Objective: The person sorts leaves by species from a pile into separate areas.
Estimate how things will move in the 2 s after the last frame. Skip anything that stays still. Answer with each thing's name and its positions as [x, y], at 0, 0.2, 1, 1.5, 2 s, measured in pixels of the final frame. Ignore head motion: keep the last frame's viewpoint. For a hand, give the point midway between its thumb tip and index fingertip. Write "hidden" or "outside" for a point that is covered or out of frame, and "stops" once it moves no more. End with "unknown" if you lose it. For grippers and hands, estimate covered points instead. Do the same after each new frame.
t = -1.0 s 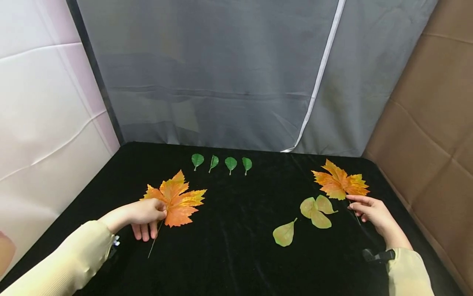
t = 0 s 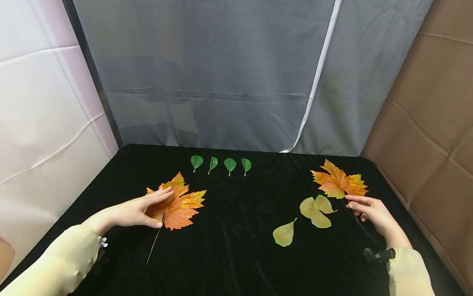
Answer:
large orange maple leaf: [339, 182] [339, 182] [339, 181] [336, 167] [301, 169]
right hand: [334, 200] [334, 201] [333, 199] [324, 189] [289, 198]

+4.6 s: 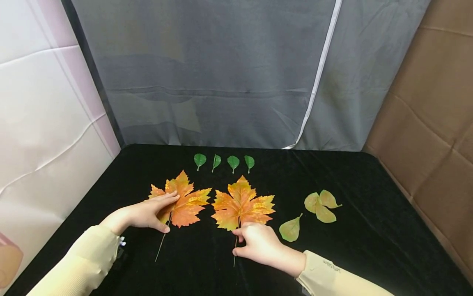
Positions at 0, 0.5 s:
left hand: [167, 211] [172, 202]

